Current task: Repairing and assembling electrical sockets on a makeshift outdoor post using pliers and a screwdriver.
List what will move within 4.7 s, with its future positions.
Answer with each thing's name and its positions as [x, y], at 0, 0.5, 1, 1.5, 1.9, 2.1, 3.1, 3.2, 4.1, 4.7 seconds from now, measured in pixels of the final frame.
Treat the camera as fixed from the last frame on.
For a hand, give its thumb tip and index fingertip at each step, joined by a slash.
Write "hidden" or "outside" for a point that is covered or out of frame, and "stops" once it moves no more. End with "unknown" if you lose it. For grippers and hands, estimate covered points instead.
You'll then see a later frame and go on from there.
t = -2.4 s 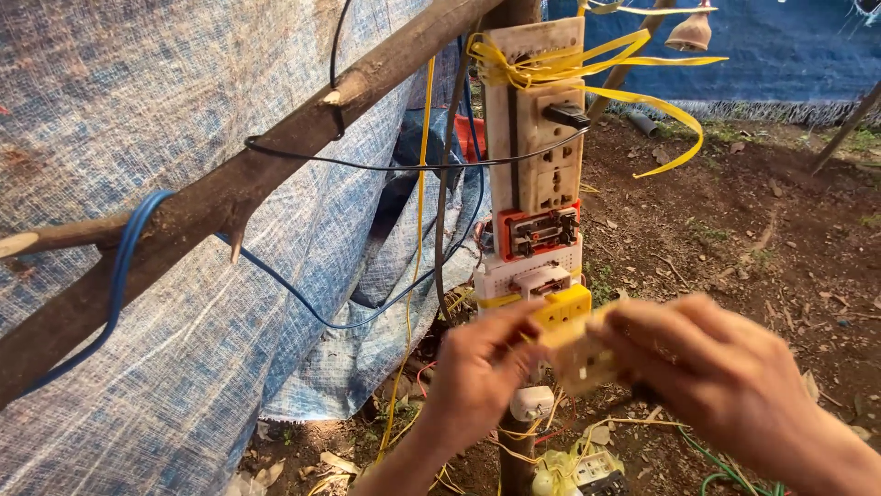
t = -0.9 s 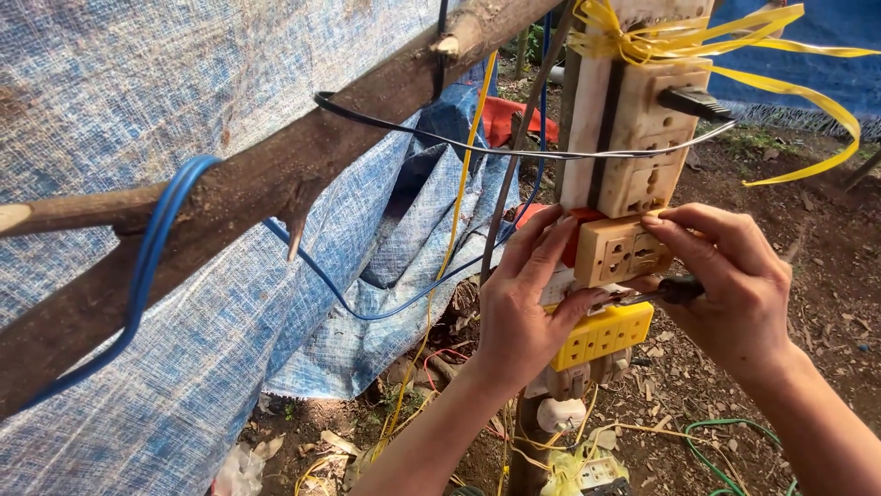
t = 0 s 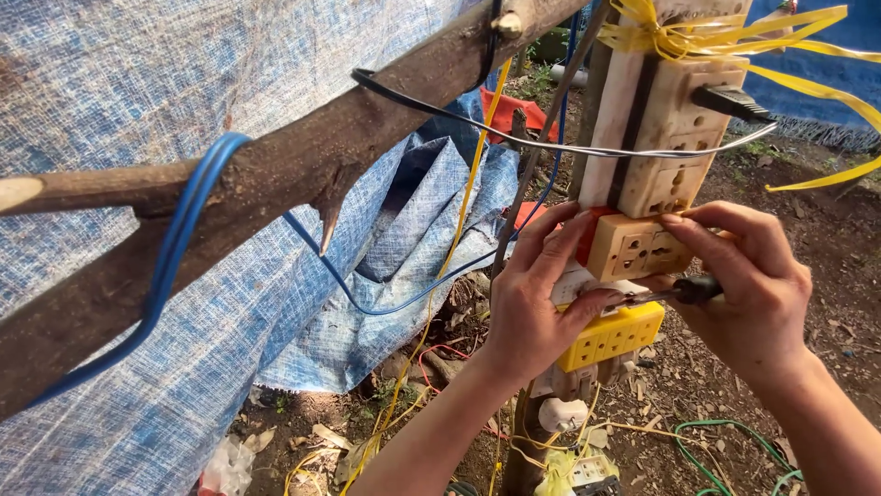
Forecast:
black-handled screwdriver: [691, 289] [673, 294] [688, 300] [727, 249] [730, 253] [731, 254] [720, 248] [719, 249] [711, 262] [701, 294]
left hand: [618, 293]/[584, 213] [616, 283]/[593, 219] [618, 266]/[612, 213] [623, 269]/[616, 201] [618, 268]/[589, 198] [621, 266]/[603, 200] [612, 261]/[614, 209] [610, 261]/[614, 210] [618, 261]/[615, 204] [612, 261]/[605, 203]
right hand: [649, 267]/[675, 219] [640, 259]/[662, 233] [640, 273]/[677, 230] [668, 243]/[664, 226] [669, 239]/[666, 215] [675, 239]/[669, 216] [668, 235]/[668, 215] [662, 236]/[665, 215] [657, 262]/[656, 238] [707, 308]/[712, 276]

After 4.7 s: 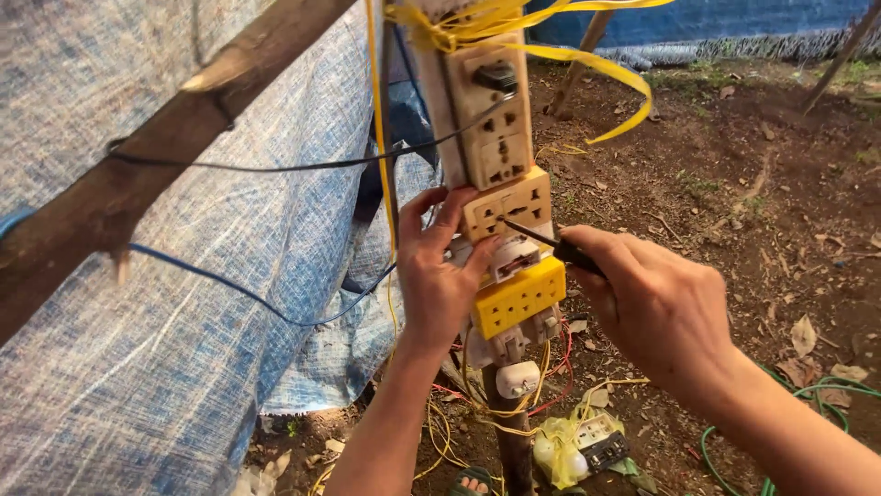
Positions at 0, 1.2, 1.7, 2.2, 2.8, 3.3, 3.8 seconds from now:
black-handled screwdriver: [567, 252] [522, 243] [527, 240] [529, 244] [522, 242] [515, 243] [528, 236]
right hand: [575, 263]/[571, 234] [544, 259]/[541, 243] [521, 248]/[561, 238] [533, 287]/[546, 231] [531, 263]/[553, 243] [530, 269]/[537, 231] [581, 277]/[549, 229]

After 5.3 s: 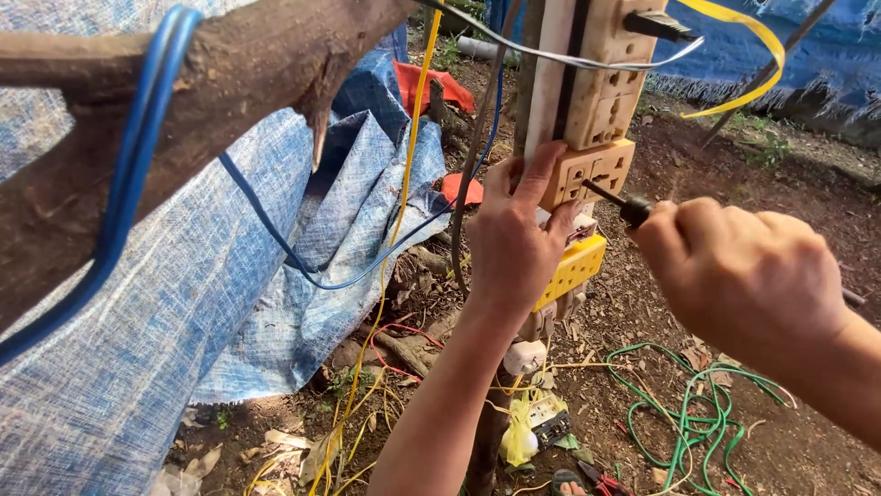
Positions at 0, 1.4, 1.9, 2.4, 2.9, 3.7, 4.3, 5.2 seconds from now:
beige socket cover: [591, 175] [590, 175] [593, 178] [557, 187] [567, 189] [570, 183] [566, 183] [553, 182]
black-handled screwdriver: [633, 211] [636, 211] [733, 288] [674, 298] [682, 292] [680, 307] [766, 285] [761, 295]
left hand: [572, 205]/[552, 141] [573, 203]/[539, 142] [566, 205]/[572, 149] [534, 215]/[546, 156] [556, 210]/[561, 160] [587, 203]/[542, 140] [583, 203]/[534, 143] [552, 202]/[599, 146]
right hand: [650, 210]/[679, 231] [678, 250]/[679, 236] [752, 309]/[751, 282] [684, 319]/[684, 292] [688, 329]/[699, 292] [697, 338]/[710, 305] [778, 310]/[801, 291] [781, 322]/[792, 302]

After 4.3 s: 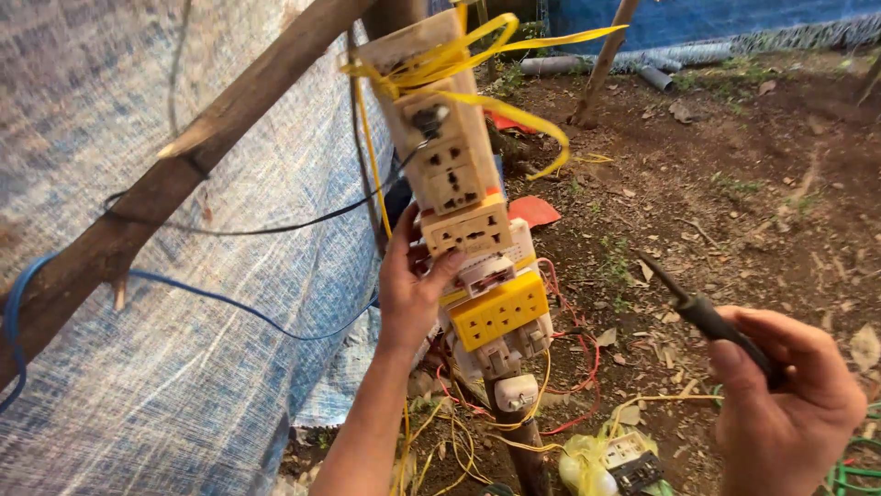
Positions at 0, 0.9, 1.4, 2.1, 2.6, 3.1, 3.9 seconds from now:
black-handled screwdriver: [699, 313] [697, 325] [773, 457] outside outside outside outside
yellow plastic bag with bulb and parts: [592, 467] [592, 467] [592, 467] [592, 467] [600, 450] [587, 459] [589, 459]
left hand: [462, 253]/[425, 205] [468, 248]/[447, 206] [388, 337]/[339, 311] outside [611, 474]/[606, 443] [612, 480]/[599, 450] [596, 473]/[585, 438]
right hand: [713, 341]/[743, 318] [722, 356]/[740, 330] outside outside outside outside outside

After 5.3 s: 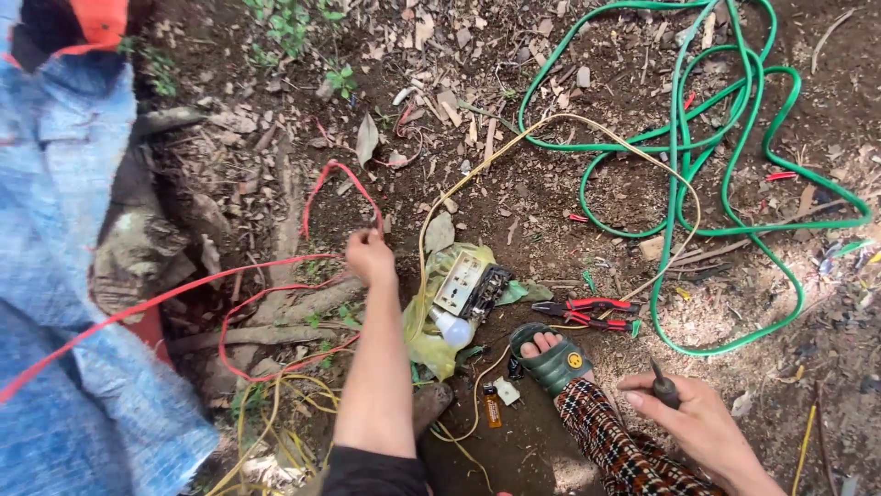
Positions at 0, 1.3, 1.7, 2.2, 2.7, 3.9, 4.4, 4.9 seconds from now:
black-handled screwdriver: [665, 390] outside outside outside outside hidden hidden hidden
red wire: [365, 242] [326, 270] stops
left hand: [373, 235]/[375, 231] outside outside outside outside outside outside outside
right hand: [630, 398]/[619, 387] outside outside outside outside unknown

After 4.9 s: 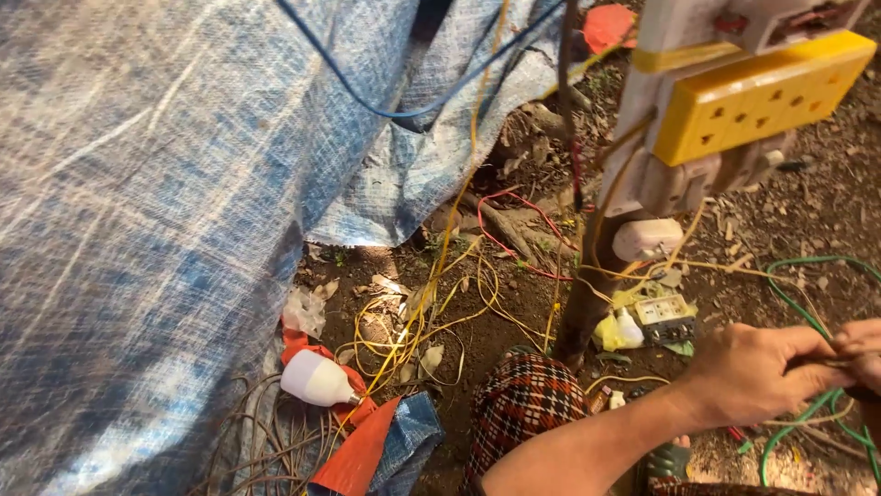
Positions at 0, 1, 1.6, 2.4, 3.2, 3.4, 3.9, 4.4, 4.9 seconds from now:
black-handled screwdriver: hidden [876, 382] outside [766, 268] [812, 279] [816, 280] outside outside outside
short thin yellowish wire: hidden [798, 347] [844, 343] [691, 297] [860, 305] outside outside outside [811, 370]
left hand: [847, 378]/[836, 367] [818, 354]/[809, 362] [845, 355]/[835, 361] [705, 252]/[687, 272] [677, 278]/[660, 313] [620, 286]/[599, 298] [711, 319]/[735, 269] [712, 333]/[736, 274] [824, 396]/[811, 388]
right hand: [861, 356]/[846, 347] [802, 356]/[790, 346] [848, 349]/[872, 317] [779, 256]/[748, 250] [820, 281]/[778, 268] [819, 280]/[779, 282] outside outside [819, 383]/[816, 376]

